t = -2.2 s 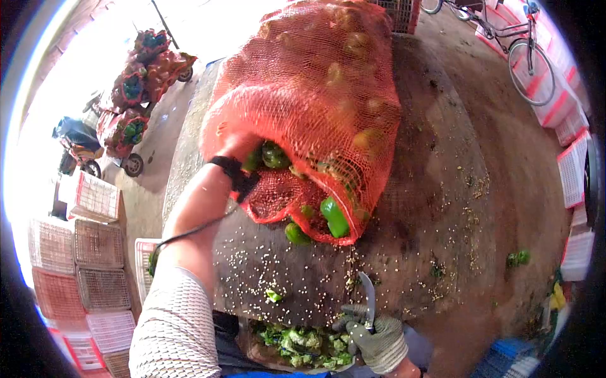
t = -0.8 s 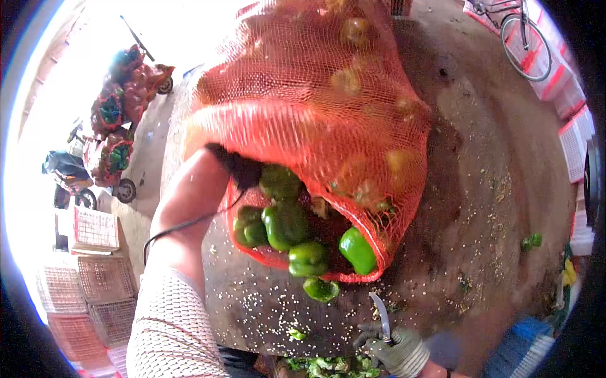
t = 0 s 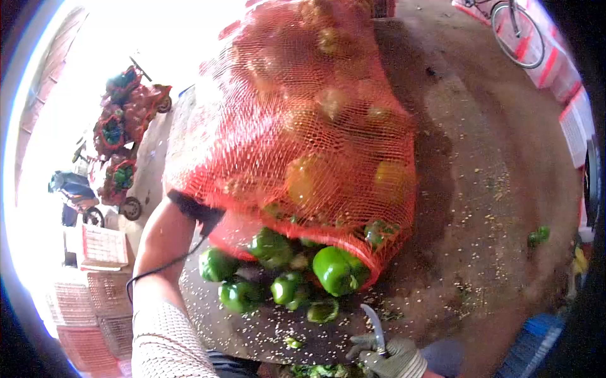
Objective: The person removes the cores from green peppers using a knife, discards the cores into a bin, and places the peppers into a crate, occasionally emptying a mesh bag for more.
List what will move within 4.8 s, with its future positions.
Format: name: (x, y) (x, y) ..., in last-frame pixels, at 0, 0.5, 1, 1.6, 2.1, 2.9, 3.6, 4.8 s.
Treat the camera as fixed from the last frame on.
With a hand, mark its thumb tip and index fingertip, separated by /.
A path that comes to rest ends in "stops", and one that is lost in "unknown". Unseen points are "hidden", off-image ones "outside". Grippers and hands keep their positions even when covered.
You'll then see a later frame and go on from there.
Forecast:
curved knife: (378, 335) (394, 339) (407, 351) (401, 377) outside outside hidden outside
red mesh bag of peppers: (298, 132) (318, 136) (329, 168) (293, 153) stops
round green pepper: hidden hidden hidden (239, 310) (213, 344) outside (176, 360) (290, 377)
left hand: (211, 136)/(210, 126) (286, 87)/(285, 78) (312, 196)/(317, 179) (252, 327)/(258, 300) (234, 362)/(210, 323) unknown
right hand: (363, 356)/(360, 356) (377, 360)/(377, 362) outside/(376, 364) outside outside outside outside outside

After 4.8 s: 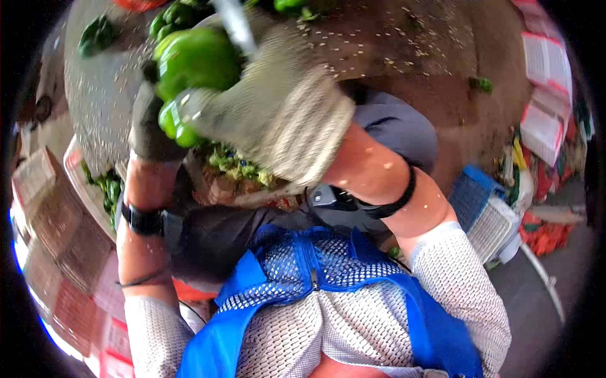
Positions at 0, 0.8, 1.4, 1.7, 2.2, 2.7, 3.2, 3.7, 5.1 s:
curved knife: (239, 30) (212, 46) (219, 54) (223, 16) (276, 19) outside (167, 60) (160, 171) (210, 67)
round green pepper: (196, 76) (176, 94) (179, 86) (187, 77) (200, 110) (230, 74) (132, 106) (143, 240) (206, 100)
left hand: (145, 66)/(194, 52) (32, 220)/(45, 128) (200, 95)/(171, 68) (158, 48)/(182, 39) (124, 52)/(189, 37) (136, 53)/(116, 41) (127, 158)/(115, 87) (123, 229)/(113, 224) (223, 147)/(229, 103)
right hand: (182, 99)/(200, 55) (190, 110)/(188, 67) (185, 129)/(192, 47) (175, 99)/(186, 31) (214, 148)/(213, 40) (269, 42)/(232, 26) (142, 113)/(164, 51) (153, 215)/(157, 125) (184, 150)/(181, 57)

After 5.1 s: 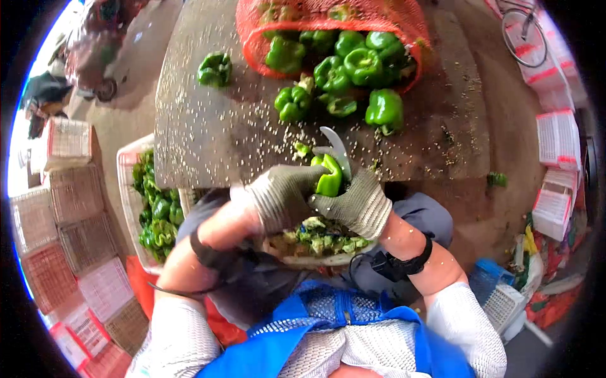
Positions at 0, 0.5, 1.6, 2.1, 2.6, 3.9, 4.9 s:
curved knife: (341, 159) (354, 135) (382, 152) (190, 297) (223, 254) (349, 173) (348, 149)
round green pepper: (327, 176) (319, 162) (351, 179) (190, 305) (164, 255) hidden hidden
lobed green pepper: (215, 70) (215, 70) (215, 70) (215, 70) (215, 70) (323, 155) (312, 156)
left hand: (324, 208)/(335, 182) (302, 191)/(308, 168) (267, 126)/(273, 113) (200, 323)/(197, 318) (169, 257)/(166, 248) (345, 194)/(318, 116) (318, 181)/(311, 124)
right hand: (310, 201)/(320, 143) (316, 187)/(319, 143) (342, 185)/(347, 153) (191, 326)/(188, 256) (212, 287)/(218, 244) (322, 204)/(315, 180) (304, 193)/(328, 127)

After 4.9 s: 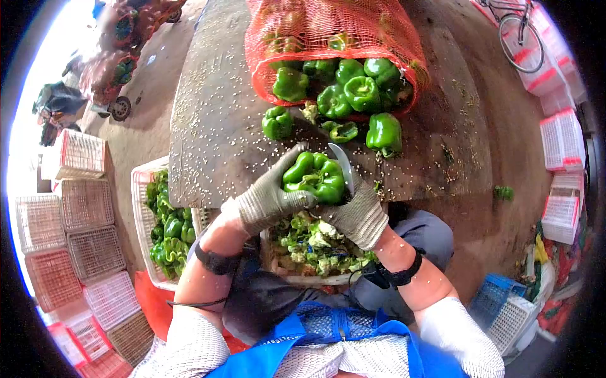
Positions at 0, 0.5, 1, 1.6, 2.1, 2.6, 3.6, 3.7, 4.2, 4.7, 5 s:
curved knife: (346, 170) (350, 179) (346, 173) (362, 159) (362, 166) (339, 171) (405, 165) (408, 158) (353, 187) stops
lobed green pepper: (314, 178) (329, 187) (320, 180) (318, 174) (330, 198) (306, 189) (365, 185) (372, 181) (327, 212) (335, 215) (340, 212)
left hand: (318, 199)/(313, 149) (334, 177)/(329, 160) (321, 165)/(322, 155) (287, 131)/(317, 131) (133, 212)/(134, 208) (291, 207)/(273, 180) (209, 167)/(229, 167) (165, 201)/(179, 197) (222, 250)/(213, 221) (342, 246)/(345, 207) (353, 237)/(355, 213)
right hand: (307, 211)/(328, 152) (320, 216)/(341, 159) (317, 204)/(326, 153) (328, 192)/(324, 154) (333, 202)/(334, 162) (304, 197)/(326, 146) (385, 191)/(374, 153) (390, 188)/(372, 164) (331, 214)/(330, 169) (328, 223)/(328, 192) (333, 221)/(331, 192)

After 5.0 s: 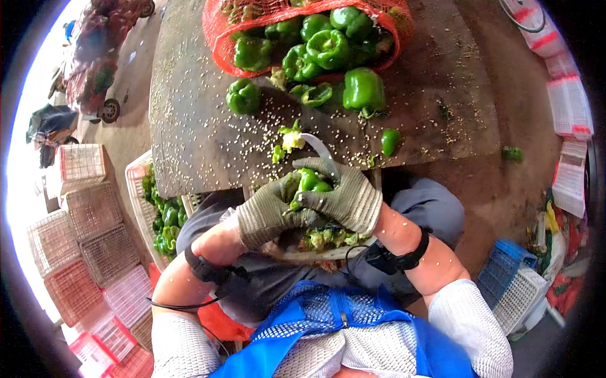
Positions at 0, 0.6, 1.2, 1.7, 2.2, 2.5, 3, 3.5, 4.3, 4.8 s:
curved knife: (324, 155) (308, 156) (309, 143) (316, 185) (439, 166) (498, 150) (482, 142) (419, 141) (470, 131) (447, 142)
lobed green pepper: (311, 188) (298, 204) (295, 196) (142, 255) hidden hidden hidden hidden hidden hidden
large blocky green pepper: (364, 91) (364, 91) (364, 91) (364, 91) (364, 91) (364, 91) (364, 91) (364, 91) (376, 96) (334, 115)
small green pepper piece: (390, 142) (390, 142) (390, 142) (390, 142) (388, 141) (387, 141) (304, 149) (167, 264) hidden hidden
left hand: (321, 220)/(327, 189) (292, 232)/(306, 205) (299, 215)/(293, 172) (149, 252)/(141, 245) (282, 199)/(282, 185) (402, 164)/(399, 143) (323, 158)/(318, 153) (166, 260)/(168, 260) (403, 93)/(379, 88) (360, 113)/(328, 74)
right hand: (299, 201)/(297, 167) (290, 203)/(287, 174) (305, 153)/(288, 142) (316, 196)/(296, 188) (439, 153)/(394, 143) (495, 137)/(465, 123) (468, 129)/(444, 121) (399, 129)/(384, 123) (446, 130)/(431, 121) (420, 153)/(406, 137)

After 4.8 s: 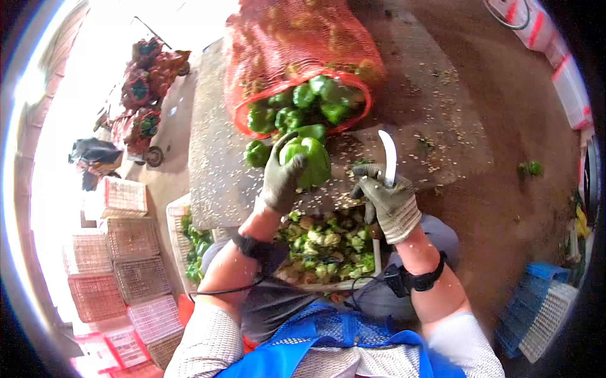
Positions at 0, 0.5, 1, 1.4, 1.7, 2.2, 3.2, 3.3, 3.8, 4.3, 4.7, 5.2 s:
curved knife: (389, 166) (304, 194) (280, 195) (306, 178) (294, 177) (302, 161) (298, 176) (300, 175) (302, 181) (311, 184) (291, 197) (299, 178)
large blocky green pepper: (307, 162) (286, 191) (256, 163) (253, 175) (278, 190) (283, 176) (302, 195) (304, 195) (296, 203) (305, 206) (290, 225) (287, 225)
left hand: (309, 157)/(300, 133) (298, 216)/(274, 163) (223, 154)/(241, 145) (224, 158)/(251, 154) (238, 168)/(281, 171) (245, 160)/(269, 153) (171, 244)/(171, 242) (173, 243)/(169, 239) (281, 229)/(277, 197) (300, 227)/(308, 203) (278, 247)/(294, 224) (254, 198)/(289, 199)
right hand: (362, 179)/(353, 169) (284, 218)/(282, 197) (275, 218)/(280, 216) (283, 203)/(293, 171) (269, 211)/(278, 160) (271, 194)/(287, 148) (288, 202)/(293, 182) (291, 204)/(297, 186) (285, 216)/(287, 179) (291, 216)/(302, 175) (279, 238)/(276, 196) (279, 214)/(282, 191)

